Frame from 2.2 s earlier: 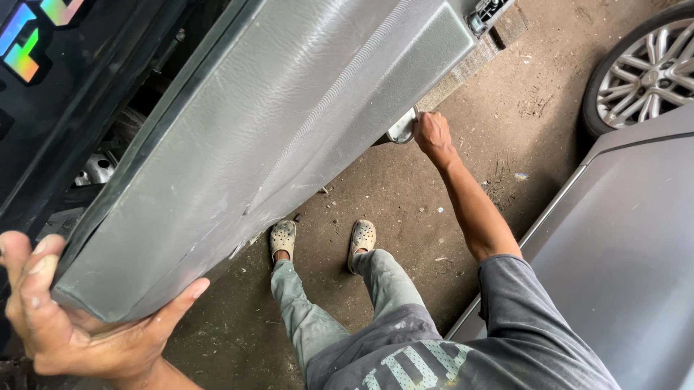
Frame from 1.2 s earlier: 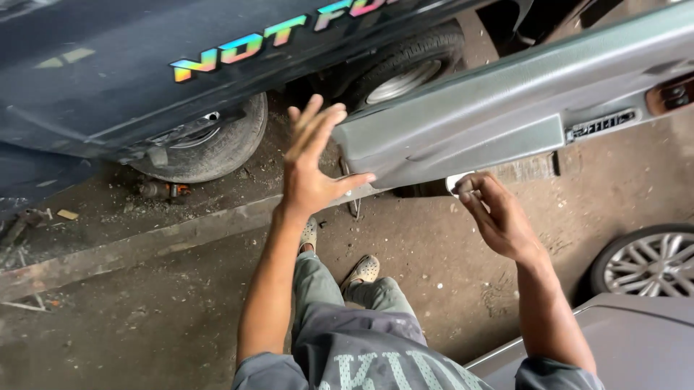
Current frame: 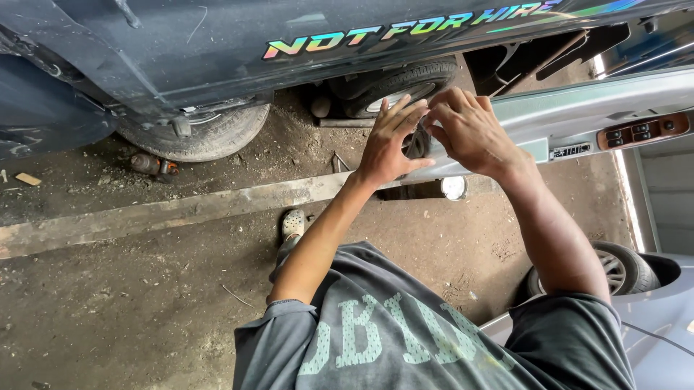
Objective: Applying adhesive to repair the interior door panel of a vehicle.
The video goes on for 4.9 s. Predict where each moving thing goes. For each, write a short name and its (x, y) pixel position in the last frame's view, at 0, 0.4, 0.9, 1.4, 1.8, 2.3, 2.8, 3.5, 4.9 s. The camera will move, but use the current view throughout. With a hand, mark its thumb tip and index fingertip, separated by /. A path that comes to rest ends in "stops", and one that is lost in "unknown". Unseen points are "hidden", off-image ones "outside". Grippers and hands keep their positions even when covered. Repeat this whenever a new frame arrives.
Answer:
grey interior car door panel: (558, 125) (557, 125) (554, 121) (560, 114) (557, 105) (559, 99) (557, 107) (517, 119) (517, 136)
left hand: (433, 166)/(426, 105) (434, 165)/(429, 105) (433, 163)/(430, 106) (434, 158)/(429, 106) (431, 149)/(427, 103) (431, 149)/(428, 102) (435, 158)/(423, 102) (428, 155)/(418, 103) (441, 166)/(438, 109)
right hand: (425, 128)/(429, 124) (426, 129)/(429, 126) (425, 129)/(429, 123) (428, 134)/(430, 128) (422, 132)/(428, 125) (423, 132)/(432, 127) (449, 134)/(458, 126) (515, 189)/(518, 187) (462, 178)/(464, 177)

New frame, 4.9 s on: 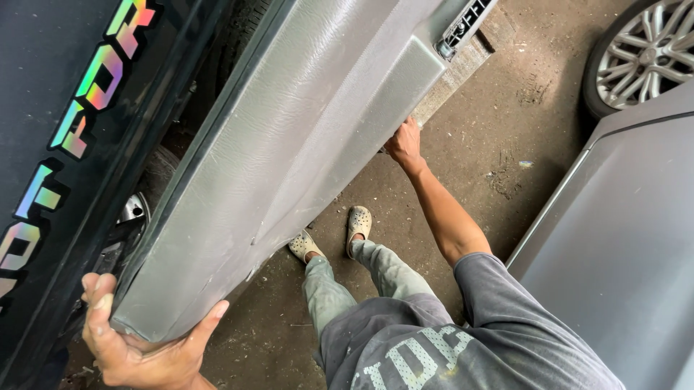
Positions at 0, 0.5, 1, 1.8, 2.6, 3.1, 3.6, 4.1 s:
grey interior car door panel: (325, 125) (343, 98) (331, 106) (256, 271) (228, 281) (239, 269) (254, 255) (299, 231)
left hand: (224, 300)/(108, 287) (222, 305)/(117, 275) (206, 308)/(99, 295) (238, 307)/(168, 307) (242, 316)/(162, 313) (243, 314)/(163, 309) (240, 328)/(150, 316) (241, 337)/(162, 314)
right hand: (381, 127)/(384, 121) (378, 137)/(385, 122) (395, 157)/(400, 155) (168, 380)/(162, 376) (179, 377)/(169, 362) (188, 358)/(182, 356) (240, 326)/(181, 290) (259, 315)/(196, 282)

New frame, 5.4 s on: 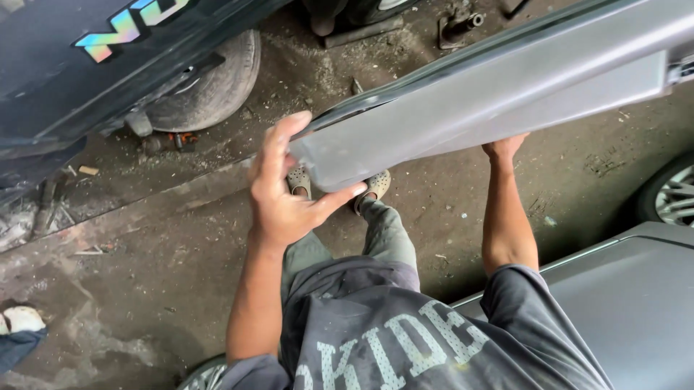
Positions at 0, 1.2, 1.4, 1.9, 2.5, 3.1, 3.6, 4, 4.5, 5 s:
grey interior car door panel: (531, 92) (520, 132) (604, 100) outside (682, 63) outside outside outside outside outside
left hand: (357, 180)/(297, 110) (390, 200)/(330, 113) (384, 183)/(336, 100) (423, 178)/(379, 99) (278, 268)/(253, 205) (458, 196)/(448, 174) outside outside outside outside
right hand: (479, 116)/(497, 101) (361, 206)/(381, 197) (433, 231)/(448, 227) outside outside outside outside outside outside/(689, 40) outside

